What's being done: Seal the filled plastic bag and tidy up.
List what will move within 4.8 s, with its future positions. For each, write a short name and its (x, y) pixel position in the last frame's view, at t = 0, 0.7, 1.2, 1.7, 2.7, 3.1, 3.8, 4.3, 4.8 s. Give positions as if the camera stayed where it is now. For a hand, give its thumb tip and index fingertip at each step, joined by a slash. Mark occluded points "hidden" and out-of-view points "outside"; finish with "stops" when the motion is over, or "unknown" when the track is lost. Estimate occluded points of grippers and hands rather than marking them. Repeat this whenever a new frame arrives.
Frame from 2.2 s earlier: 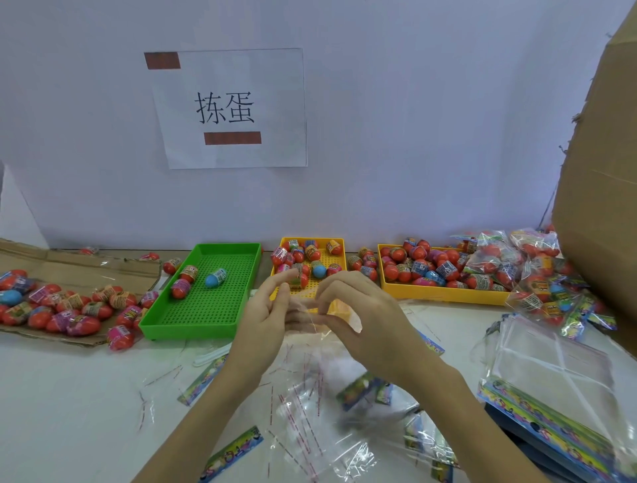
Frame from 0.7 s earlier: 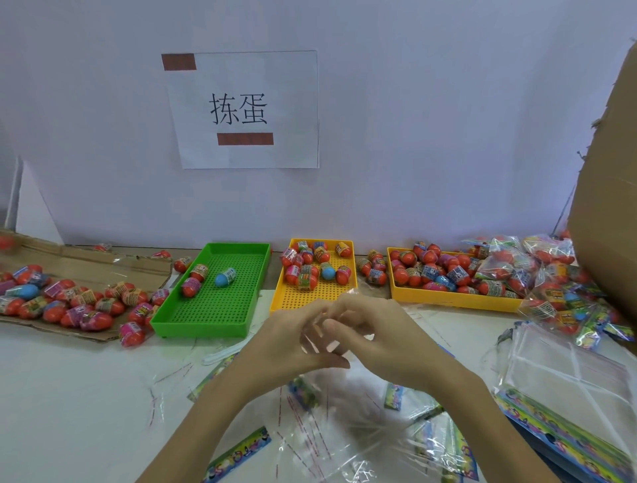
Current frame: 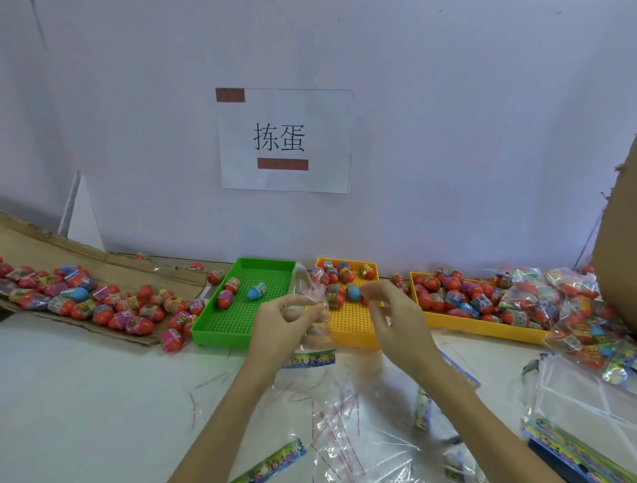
clear plastic bag with colorful header: (311, 321) (315, 328) (337, 349) (336, 357) (322, 345) (308, 334) (318, 336) (318, 337) (320, 344)
red toy egg with green label: (335, 299) (358, 296) (364, 283) (339, 302) (309, 332) (298, 344) (306, 346) (308, 347) (313, 353)
red toy egg with pink label: hidden hidden hidden hidden hidden hidden (351, 310) (359, 286) (327, 292)
left hand: (323, 310)/(317, 304) (328, 316)/(323, 313) (355, 336)/(350, 322) (357, 326)/(351, 312) (336, 313)/(333, 312) (313, 298)/(312, 306) (301, 298)/(321, 303) (301, 296)/(323, 301) (307, 293)/(330, 299)
right hand: (374, 301)/(362, 288) (347, 298)/(346, 275) (370, 286)/(369, 271) (348, 306)/(346, 290) (355, 302)/(341, 302) (359, 306)/(355, 294) (350, 309)/(354, 286) (356, 288)/(353, 276) (325, 301)/(324, 282)

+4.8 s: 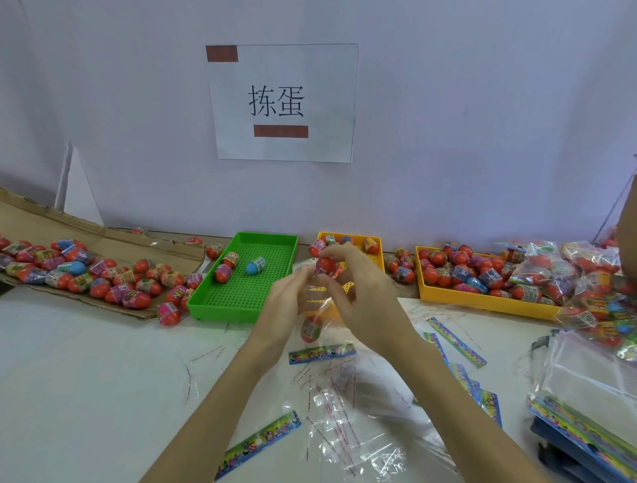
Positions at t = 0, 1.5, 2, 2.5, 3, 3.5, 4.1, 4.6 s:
clear plastic bag with colorful header: (318, 319) (320, 321) (321, 324) (342, 283) (334, 276) (341, 278) (343, 284) (340, 289)
red toy egg with green label: (312, 328) (313, 331) (312, 332) (335, 282) (328, 272) (339, 274) (346, 277) (338, 284)
red toy egg with pink label: (325, 266) (331, 320) (334, 325) (358, 280) (351, 284) (358, 286) (363, 293) (352, 301)
left hand: (306, 267)/(329, 273) (310, 264)/(335, 265) (317, 266)/(341, 273) (351, 300)/(341, 273) (341, 291)/(335, 270) (352, 310)/(341, 278) (353, 310)/(347, 278) (355, 319)/(350, 272)
right hand: (324, 274)/(322, 255) (320, 298)/(329, 299) (321, 298)/(325, 297) (360, 253)/(363, 258) (349, 268)/(356, 268) (362, 261)/(370, 271) (370, 253)/(371, 263) (363, 260)/(366, 265)

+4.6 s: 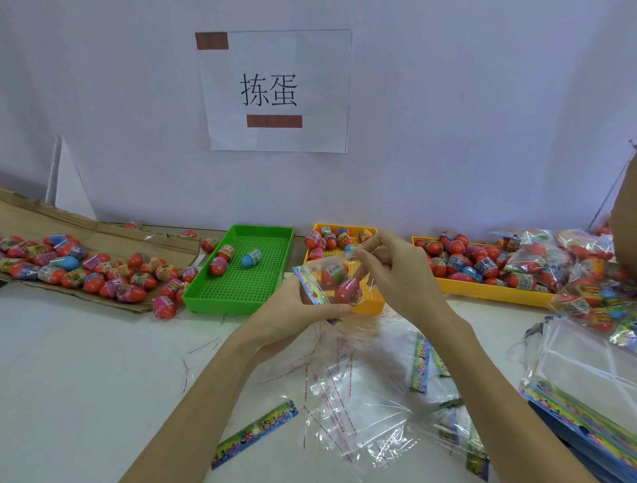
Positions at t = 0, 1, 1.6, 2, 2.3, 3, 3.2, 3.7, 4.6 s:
clear plastic bag with colorful header: (335, 280) (316, 287) (317, 294) (318, 291) (322, 295) (324, 304) (326, 305) (325, 307) (311, 291)
red toy egg with green label: (333, 275) (303, 289) (302, 293) (302, 290) (307, 292) (316, 295) (315, 295) hidden hidden
red toy egg with pink label: (347, 291) (319, 290) (319, 295) (318, 289) (325, 290) (332, 308) (333, 309) (330, 312) (316, 302)
red toy egg with blue label: hidden hidden hidden (352, 262) (357, 254) (339, 248) (332, 253) (324, 281) (296, 273)
blue toy egg: hidden (349, 248) hidden hidden hidden hidden hidden hidden (370, 286)
left hand: (351, 309)/(345, 262) (330, 291)/(318, 279) (333, 297)/(322, 292) (333, 293)/(325, 285) (338, 292)/(330, 284) (348, 299)/(335, 275) (345, 294)/(335, 277) (341, 284)/(334, 273) (320, 272)/(314, 272)
right hand: (358, 250)/(361, 255) (328, 241)/(335, 230) (315, 251)/(324, 260) (352, 268)/(337, 248) (354, 266)/(353, 243) (336, 258)/(343, 235) (336, 266)/(332, 238) (336, 265)/(331, 258) (355, 279)/(356, 256)

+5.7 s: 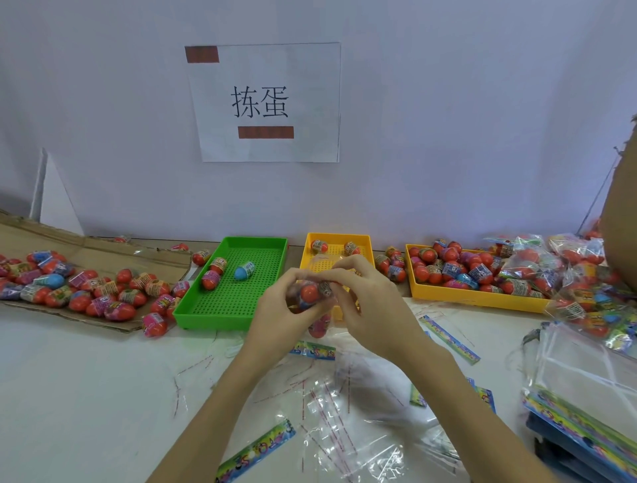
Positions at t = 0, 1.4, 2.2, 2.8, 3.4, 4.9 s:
clear plastic bag with colorful header: (317, 314) (328, 313) (336, 328) (340, 337) (317, 313) (327, 317)
red toy egg with green label: hidden (320, 334) (327, 341) (332, 347) (307, 330) (315, 334)
red toy egg with pink label: (318, 326) (342, 329) (347, 334) (352, 343) (327, 328) (336, 333)
red toy egg with blue label: (308, 296) (317, 302) (329, 315) (334, 321) (308, 305) (318, 305)
red toy egg with dark label: (325, 290) (337, 302) hidden hidden (328, 303) (339, 306)
left hand: (334, 301)/(322, 281) (289, 276)/(298, 276) (323, 291)/(328, 285) (329, 293)/(333, 288) (288, 280)/(295, 273) (299, 288)/(299, 280)
right hand: (334, 284)/(316, 271) (345, 279)/(352, 269) (336, 280)/(329, 275) (336, 284)/(339, 285) (429, 251)/(424, 248) (355, 286)/(351, 286)

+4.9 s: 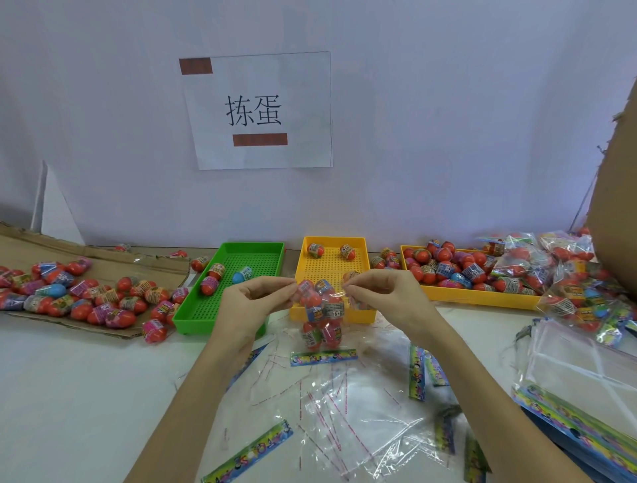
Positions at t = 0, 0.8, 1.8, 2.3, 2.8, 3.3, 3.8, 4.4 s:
clear plastic bag with colorful header: (322, 319) (308, 318) (311, 323) (320, 320) (327, 320) (327, 326) stops
red toy egg with green label: (311, 336) (294, 333) (298, 338) (310, 338) (316, 337) stops
red toy egg with pink label: (331, 335) (313, 335) (318, 338) (329, 335) (336, 334) stops
left hand: (294, 292)/(294, 283) (285, 289)/(285, 282) (291, 290)/(292, 283) (293, 290)/(293, 285) (298, 294)/(298, 285) (295, 300)/(299, 290) (289, 304)/(308, 299) (301, 308)/(302, 292)
right hand: (349, 288)/(345, 288) (413, 300)/(404, 293) (333, 291)/(334, 292) (338, 290)/(337, 289) (353, 285)/(347, 283) (354, 294)/(349, 290) (365, 293)/(348, 293) (347, 297)/(346, 286)

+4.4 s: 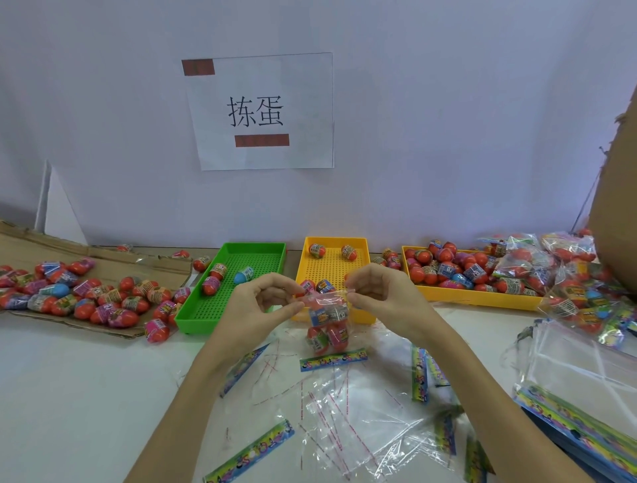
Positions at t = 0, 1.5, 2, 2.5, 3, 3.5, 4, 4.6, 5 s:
clear plastic bag with colorful header: (328, 326) (326, 303) (321, 268) (331, 264) (329, 280) (326, 304) (327, 303) (322, 301) (324, 286)
red toy egg with green label: (318, 341) (335, 315) (336, 273) (343, 267) (329, 289) (314, 312) (317, 313) (310, 310) (326, 291)
red toy egg with pink label: (338, 338) (335, 294) (322, 256) (330, 253) (331, 290) (335, 310) (339, 311) (333, 308) (334, 282)
red toy egg with blue label: (318, 316) (306, 307) hidden hidden hidden hidden hidden (314, 284) (321, 279)
left hand: (303, 308)/(303, 292) (295, 277)/(297, 278) (284, 259)/(285, 255) (328, 299)/(298, 256) (302, 282)/(293, 239) (300, 276)/(296, 251) (304, 273)/(297, 259) (301, 273)/(303, 277) (303, 275)/(309, 264)
right hand: (348, 297)/(347, 287) (351, 270)/(346, 279) (356, 268)/(351, 269) (368, 258)/(364, 256) (370, 257)/(362, 264) (339, 268)/(333, 272) (348, 262)/(340, 273) (342, 270)/(334, 274) (352, 263)/(347, 257)

